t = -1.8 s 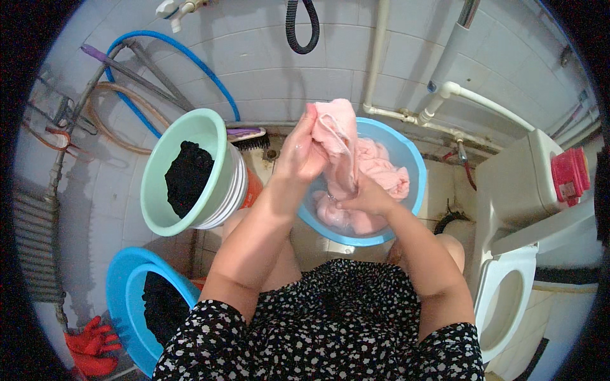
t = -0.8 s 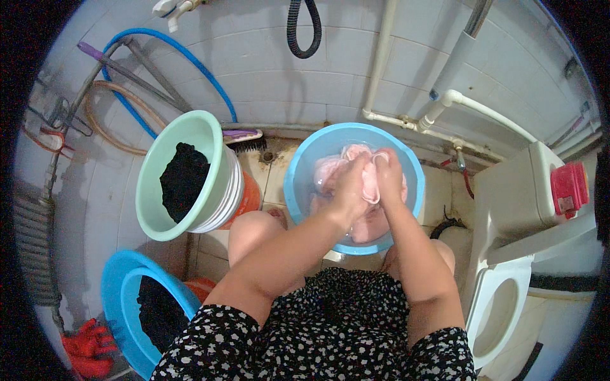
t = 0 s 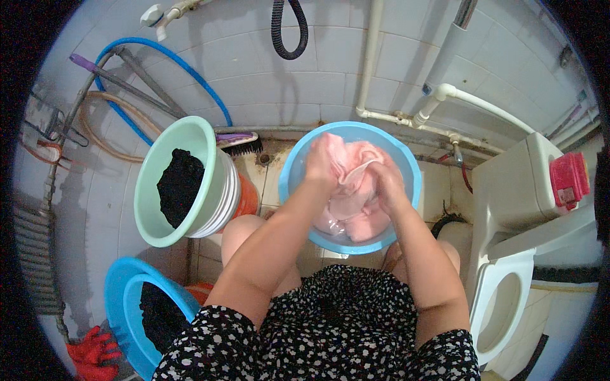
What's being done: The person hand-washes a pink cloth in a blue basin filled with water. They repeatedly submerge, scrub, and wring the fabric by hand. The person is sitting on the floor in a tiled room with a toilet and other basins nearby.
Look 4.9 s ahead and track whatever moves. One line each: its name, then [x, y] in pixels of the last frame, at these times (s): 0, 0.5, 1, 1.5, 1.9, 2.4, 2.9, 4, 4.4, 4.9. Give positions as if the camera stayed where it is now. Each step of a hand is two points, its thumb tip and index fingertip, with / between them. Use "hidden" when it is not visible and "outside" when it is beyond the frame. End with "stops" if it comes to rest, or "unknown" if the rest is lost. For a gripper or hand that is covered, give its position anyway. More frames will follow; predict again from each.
pink cloth: [353, 183] [358, 186] [362, 192] [361, 191] [359, 191] [360, 190] [353, 190] [351, 189] [371, 192] [375, 188]
left hand: [326, 134]/[339, 137] [355, 145]/[365, 147] [358, 146]/[367, 148] [354, 139]/[363, 146] [351, 136]/[358, 144] [353, 138]/[361, 144] [350, 138]/[357, 140] [352, 148]/[358, 152] [374, 185]/[377, 146] [369, 194]/[381, 158]
right hand: [365, 168]/[363, 149] [372, 159]/[375, 149] [410, 149]/[404, 145] [402, 148]/[401, 144] [403, 146]/[396, 144] [393, 156]/[394, 143] [373, 169]/[374, 135] [351, 190]/[361, 143] [389, 163]/[391, 149] [392, 153]/[392, 144]

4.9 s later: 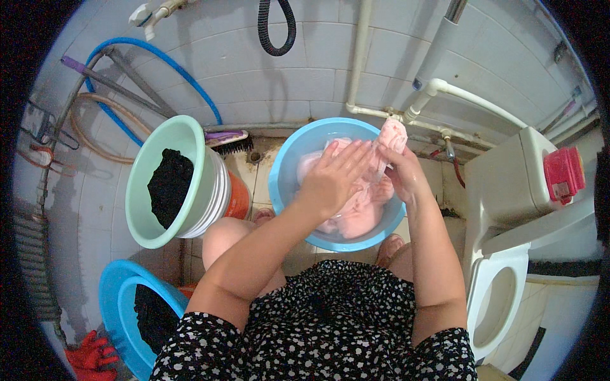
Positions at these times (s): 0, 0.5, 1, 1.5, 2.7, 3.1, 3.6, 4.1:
pink cloth: [365, 184] [365, 186] [350, 192] [353, 193] [364, 191] [366, 192] [361, 187] [363, 187]
left hand: [359, 190]/[370, 153] [360, 196]/[375, 164] [346, 148]/[344, 123] [354, 156]/[352, 129] [357, 191]/[371, 157] [356, 184]/[375, 157] [362, 193]/[368, 163] [346, 159]/[357, 156]
right hand: [382, 148]/[381, 139] [385, 148]/[381, 137] [371, 156]/[367, 151] [360, 161]/[357, 157] [394, 149]/[387, 144] [386, 161]/[380, 156] [414, 148]/[400, 141] [410, 140]/[397, 135]

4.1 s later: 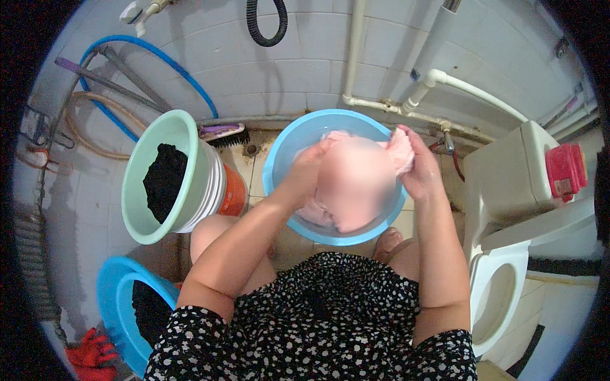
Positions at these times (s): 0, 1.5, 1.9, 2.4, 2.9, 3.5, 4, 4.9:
pink cloth: [357, 179] [341, 170] [342, 173] [325, 170] [338, 169] [333, 170] [340, 169] [343, 177]
left hand: [339, 151]/[352, 147] [333, 127]/[346, 127] [346, 135]/[359, 138] [353, 151]/[367, 149] [335, 129]/[355, 141] [341, 140]/[357, 133] [331, 126]/[350, 137] [338, 120]/[352, 121]
right hand: [406, 131]/[393, 126] [336, 150]/[346, 129] [355, 147]/[355, 136] [368, 133]/[350, 130] [359, 140]/[349, 133] [365, 132]/[361, 120] [371, 134]/[361, 124] [362, 148]/[365, 134]

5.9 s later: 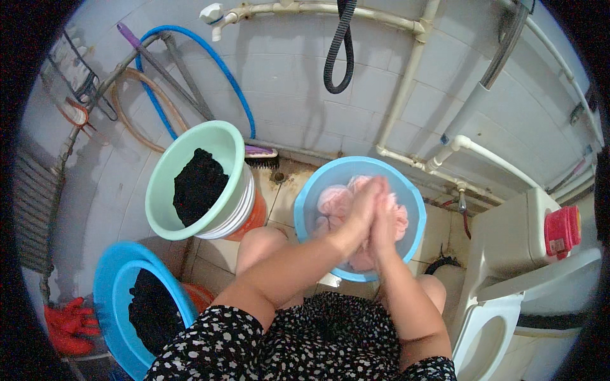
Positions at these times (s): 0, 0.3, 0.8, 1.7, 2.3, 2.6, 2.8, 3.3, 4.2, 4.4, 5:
pink cloth: [365, 214] [368, 213] [346, 214] [345, 216] [370, 220] [376, 213] [374, 212] [369, 214] [360, 201] [358, 196] [368, 205]
left hand: [386, 185]/[391, 182] [368, 180]/[378, 181] [379, 193]/[390, 191] [393, 177]/[393, 165] [395, 190]/[392, 185] [377, 167]/[383, 172] [375, 164]/[389, 170] [378, 194]/[391, 187] [323, 141]/[332, 138] [311, 131]/[320, 130] [335, 147]/[359, 151]
right hand: [390, 192]/[389, 178] [378, 197]/[373, 186] [391, 187]/[390, 179] [395, 199]/[387, 187] [419, 182]/[411, 177] [410, 182]/[407, 172] [372, 200]/[381, 173] [381, 190]/[387, 173] [338, 227]/[348, 197] [343, 224]/[346, 205] [398, 202]/[402, 181]

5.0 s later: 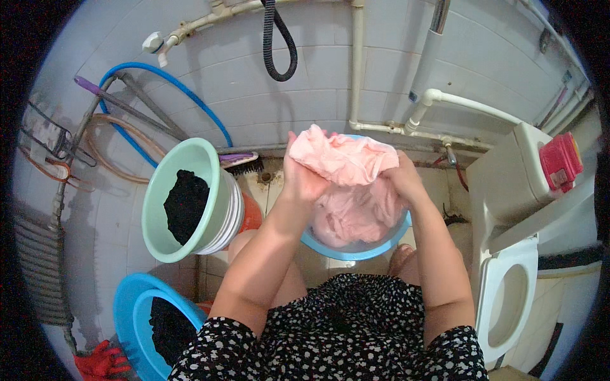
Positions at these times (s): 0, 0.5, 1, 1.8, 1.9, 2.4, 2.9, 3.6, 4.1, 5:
pink cloth: [349, 181] [355, 192] [351, 193] [362, 192] [363, 192] [347, 185] [355, 190] [353, 190] [338, 184] [360, 189]
left hand: [300, 133]/[324, 130] [346, 155]/[362, 157] [350, 146]/[365, 148] [351, 167]/[363, 163] [347, 160]/[361, 155] [293, 125]/[313, 122] [326, 133]/[343, 135] [330, 144]/[334, 140] [279, 122]/[286, 110] [338, 142]/[349, 145]
right hand: [380, 171]/[380, 149] [362, 163]/[370, 152] [363, 161]/[366, 160] [342, 175]/[342, 159] [333, 182]/[334, 161] [357, 158]/[343, 158] [345, 180]/[350, 168] [372, 136]/[377, 127] [330, 197]/[328, 177] [334, 179]/[346, 151]

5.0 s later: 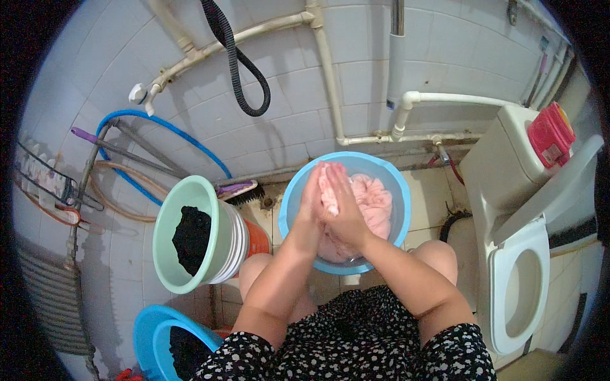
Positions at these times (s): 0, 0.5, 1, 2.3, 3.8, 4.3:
left hand: [323, 163]/[335, 164] [327, 176]/[345, 171] [320, 170]/[330, 168] [326, 184]/[339, 178] [336, 178]/[344, 172] [332, 173]/[339, 162]
right hand: [322, 200]/[330, 171] [342, 172]/[343, 153] [349, 167]/[336, 166] [329, 190]/[331, 171] [337, 187]/[335, 170] [359, 162]/[358, 153]

